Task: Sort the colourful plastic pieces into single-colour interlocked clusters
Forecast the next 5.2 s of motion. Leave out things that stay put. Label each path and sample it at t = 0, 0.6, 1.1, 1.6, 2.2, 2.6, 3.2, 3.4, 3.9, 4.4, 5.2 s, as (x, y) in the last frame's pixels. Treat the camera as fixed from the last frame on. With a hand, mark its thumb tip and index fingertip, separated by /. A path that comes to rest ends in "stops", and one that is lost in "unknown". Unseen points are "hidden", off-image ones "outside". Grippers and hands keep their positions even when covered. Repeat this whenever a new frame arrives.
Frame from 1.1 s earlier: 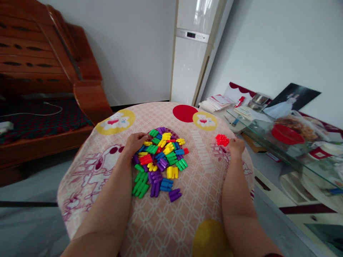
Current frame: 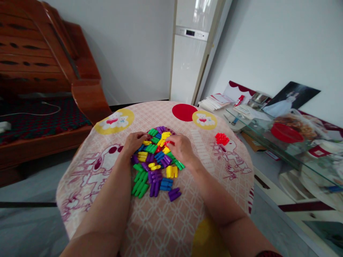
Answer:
red plastic piece: (168, 143) (217, 137) hidden hidden hidden hidden hidden hidden hidden hidden hidden
red plastic piece: (159, 148) (159, 148) (159, 148) (160, 152) (160, 156) (178, 143) (219, 153) (224, 147) (221, 143) hidden hidden
red plastic piece: (187, 149) (187, 149) (187, 149) (187, 149) (187, 149) (187, 149) (187, 149) (187, 149) (187, 149) (189, 147) (196, 144)
right hand: (168, 143)/(165, 145) (221, 134)/(219, 134) (215, 131)/(214, 131) (153, 156)/(150, 148) (160, 159)/(156, 155) (179, 145)/(176, 143) (221, 151)/(219, 151) (227, 146)/(223, 146) (228, 142)/(223, 141) (191, 147)/(186, 148) (198, 146)/(197, 145)

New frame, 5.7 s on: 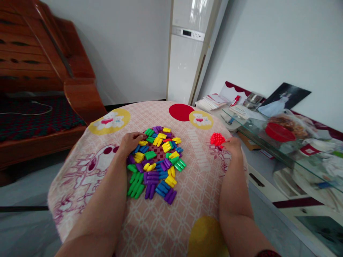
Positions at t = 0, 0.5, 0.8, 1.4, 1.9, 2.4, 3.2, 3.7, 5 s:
red plastic piece: (167, 141) (167, 141) (167, 141) (167, 141) (160, 152) (153, 163) (215, 140) (218, 145) (218, 145)
yellow plastic piece: (177, 141) (177, 141) (177, 141) (177, 141) (177, 141) (177, 141) (177, 141) (177, 141) (188, 135)
left hand: (143, 136)/(146, 136) (143, 136)/(146, 136) (142, 136)/(146, 136) (140, 137)/(146, 135) (133, 137)/(138, 131) (136, 137)/(141, 133) (139, 137)/(142, 134) stops
right hand: (223, 145)/(222, 145) (228, 143)/(225, 141) (202, 131)/(198, 129) (166, 149)/(163, 144) (158, 157)/(152, 155) (153, 164)/(154, 166) (218, 141)/(215, 139) (224, 143)/(221, 143) (192, 135)/(190, 134)

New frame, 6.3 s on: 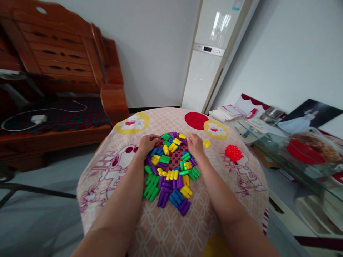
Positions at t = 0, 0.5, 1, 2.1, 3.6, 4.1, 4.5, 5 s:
yellow plastic piece: (182, 136) (191, 136) (210, 138) (206, 142) (206, 143) hidden hidden hidden
yellow plastic piece: (177, 141) (177, 141) (177, 141) (177, 141) (181, 141) (191, 147) (192, 145) (194, 144)
right hand: (188, 139)/(187, 134) (191, 138)/(191, 137) (210, 140)/(210, 139) (200, 143)/(208, 135) (183, 146)/(179, 143) (197, 147)/(192, 147) (191, 146)/(192, 142) (194, 146)/(193, 143)

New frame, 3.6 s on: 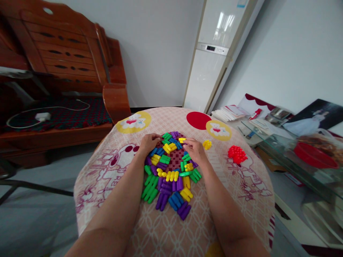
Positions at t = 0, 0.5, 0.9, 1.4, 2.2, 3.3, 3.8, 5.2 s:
yellow plastic piece: (182, 141) (193, 147) (194, 145) (196, 144) (209, 141) (208, 144) hidden hidden
yellow plastic piece: (173, 147) (173, 147) (173, 147) (173, 147) (173, 147) (171, 148) (191, 140) (202, 146)
yellow plastic piece: (167, 148) (167, 148) (167, 148) (167, 148) (167, 148) (167, 148) (167, 148) (178, 153)
right hand: (184, 146)/(180, 142) (199, 147)/(194, 147) (193, 146)/(194, 142) (196, 146)/(195, 143) (212, 144)/(210, 140) (174, 152)/(167, 149) (193, 143)/(192, 144) (176, 155)/(174, 152)

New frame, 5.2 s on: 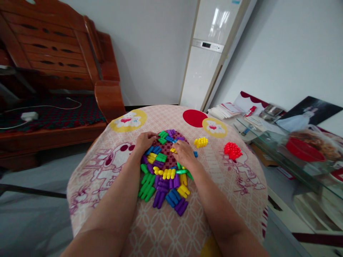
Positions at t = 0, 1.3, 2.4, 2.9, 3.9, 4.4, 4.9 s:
yellow plastic piece: (174, 151) (207, 147) (207, 146) (207, 146) (207, 146) (207, 146) hidden
yellow plastic piece: (185, 165) (185, 165) (188, 164) (188, 166) (196, 142) (196, 143) hidden
yellow plastic piece: (169, 173) (169, 173) (169, 173) (169, 173) (169, 173) (167, 172) (205, 147)
right hand: (173, 153)/(171, 150) (209, 142)/(207, 142) (188, 159)/(189, 163) (189, 165)/(191, 164) (197, 147)/(194, 147) (169, 174)/(169, 174) (207, 147)/(204, 149)

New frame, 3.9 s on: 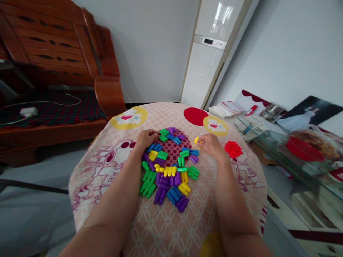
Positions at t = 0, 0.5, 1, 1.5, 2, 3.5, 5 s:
yellow plastic piece: (170, 171) (168, 169) (206, 145) stops
yellow plastic piece: (159, 168) (159, 168) (159, 168) (159, 168) (160, 167) (211, 139) (212, 139)
right hand: (198, 145)/(195, 145) (170, 171)/(170, 171) (208, 146)/(205, 148) (212, 144)/(209, 144) (163, 167)/(158, 166) (216, 140)/(212, 136) (211, 143)/(212, 137)

